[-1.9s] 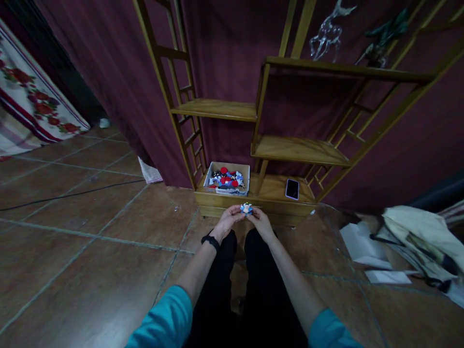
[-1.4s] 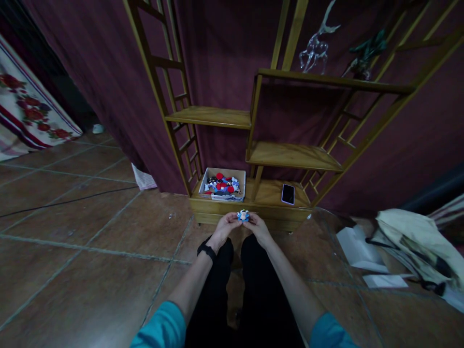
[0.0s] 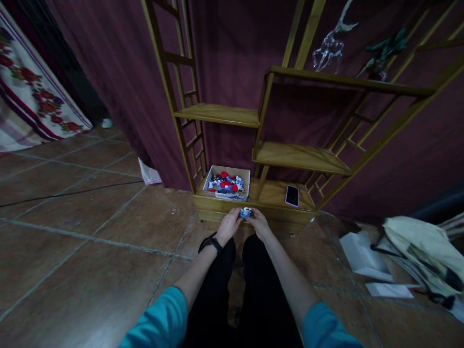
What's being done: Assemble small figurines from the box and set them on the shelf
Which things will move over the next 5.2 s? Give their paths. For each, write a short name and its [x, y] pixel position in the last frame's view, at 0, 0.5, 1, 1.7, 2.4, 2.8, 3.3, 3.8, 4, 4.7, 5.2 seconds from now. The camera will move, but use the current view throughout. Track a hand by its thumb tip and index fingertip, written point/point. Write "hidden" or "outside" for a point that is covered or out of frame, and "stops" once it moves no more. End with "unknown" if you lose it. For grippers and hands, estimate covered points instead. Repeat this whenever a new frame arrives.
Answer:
blue and white figurine on round base: [246, 213] [249, 215] [249, 215] [249, 215] [243, 213] [243, 211] [247, 210] [263, 185] [270, 168] [273, 146] [269, 148]
left hand: [242, 219]/[245, 212] [244, 220]/[245, 218] [241, 221]/[245, 217] [243, 221]/[245, 218] [243, 220]/[242, 214] [244, 219]/[241, 211] [245, 217]/[244, 209] [261, 191]/[258, 184] [267, 174]/[265, 168] [269, 152]/[271, 148] [267, 155]/[265, 145]
right hand: [246, 218]/[248, 210] [247, 219]/[248, 212] [248, 220]/[249, 213] [248, 220]/[248, 212] [244, 219]/[245, 211] [243, 219]/[244, 212] [245, 216]/[246, 210] [261, 191]/[262, 185] [268, 174]/[270, 168] [270, 152]/[271, 148] [266, 154]/[267, 149]

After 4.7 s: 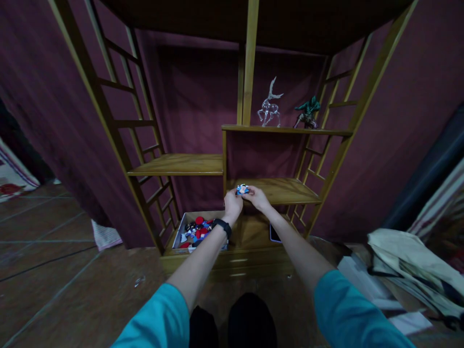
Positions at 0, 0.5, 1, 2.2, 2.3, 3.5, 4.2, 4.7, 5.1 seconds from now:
left hand: [241, 196]/[242, 190] [240, 199]/[237, 188] [240, 202]/[233, 187] [238, 203]/[236, 188] [238, 203]/[236, 188] [231, 251]/[238, 235] [208, 246]/[210, 244] [192, 237]/[192, 233] [186, 232]/[185, 228]
right hand: [242, 196]/[242, 190] [239, 197]/[239, 192] [239, 198]/[239, 193] [239, 197]/[240, 194] [239, 197]/[240, 194] [237, 199]/[240, 195] [244, 234]/[239, 230] [222, 235]/[216, 233] [212, 235]/[206, 232]

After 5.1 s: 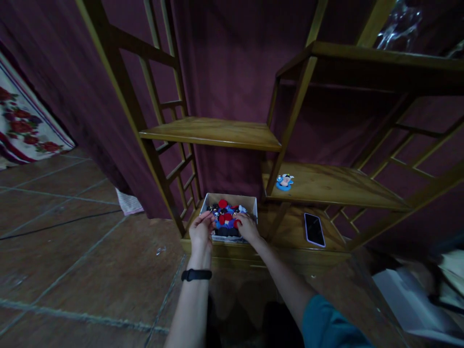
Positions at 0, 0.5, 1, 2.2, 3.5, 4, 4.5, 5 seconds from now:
blue and white figurine: hidden hidden hidden hidden [235, 214] [210, 217] [207, 214] [208, 213]
left hand: [212, 219]/[210, 214] [207, 216]/[204, 210] [203, 214]/[202, 208] [206, 212]/[205, 207] [209, 212]/[208, 208] [210, 214]/[210, 214] [209, 215]/[204, 212] [208, 215]/[205, 211]
right hand: [239, 224]/[231, 219] [234, 231]/[230, 226] [237, 218]/[235, 215] [229, 223]/[229, 223] [234, 218]/[233, 215] [215, 220]/[207, 220] [229, 214]/[227, 210] [229, 222]/[227, 220]

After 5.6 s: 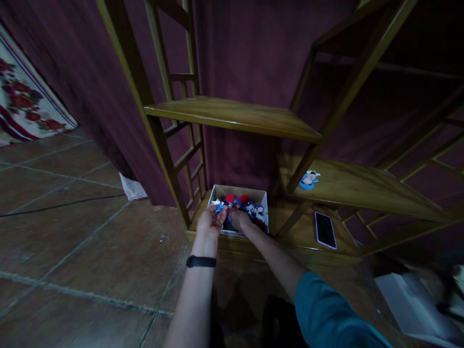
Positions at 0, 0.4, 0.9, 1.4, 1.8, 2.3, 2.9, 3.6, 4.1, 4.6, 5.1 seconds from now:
blue and white figurine: [219, 206] [217, 206] [218, 206] [213, 206] [215, 207] [233, 209] [243, 221] [252, 218] stops
round blue figurine base: hidden hidden hidden hidden hidden [259, 224] [250, 223] [244, 229] [246, 233] [242, 228] [242, 225]
left hand: [219, 207]/[214, 203] [217, 207]/[213, 204] [218, 207]/[215, 203] [214, 207]/[210, 203] [216, 207]/[211, 204] [236, 212]/[230, 210] [243, 214]/[241, 216] [248, 214]/[249, 215] [251, 216]/[254, 218] [244, 224]/[242, 216] [245, 221]/[243, 216]
right hand: [233, 217]/[226, 215] [255, 211]/[246, 210] [249, 216]/[239, 210] [246, 224]/[238, 223] [255, 226]/[248, 222] [261, 224]/[259, 216] [253, 227]/[247, 219] [257, 224]/[253, 208] [257, 224]/[252, 217] [256, 217]/[257, 214] [253, 217]/[254, 219]

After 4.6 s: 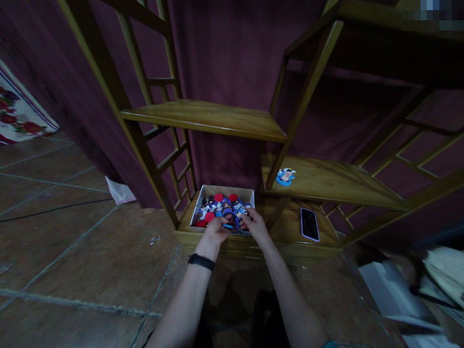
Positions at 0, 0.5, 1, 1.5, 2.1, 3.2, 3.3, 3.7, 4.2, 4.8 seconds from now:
round blue figurine base: [228, 226] [227, 223] [234, 222] [233, 216] [233, 213] [237, 214] [237, 214] [237, 217] stops
left hand: [230, 222]/[228, 215] [230, 220]/[228, 214] [234, 215]/[234, 215] [237, 219]/[234, 213] [240, 215]/[236, 212] [238, 213]/[236, 213] [238, 213]/[236, 214] [238, 212]/[235, 215] [242, 216]/[239, 218] [241, 219]/[238, 220]

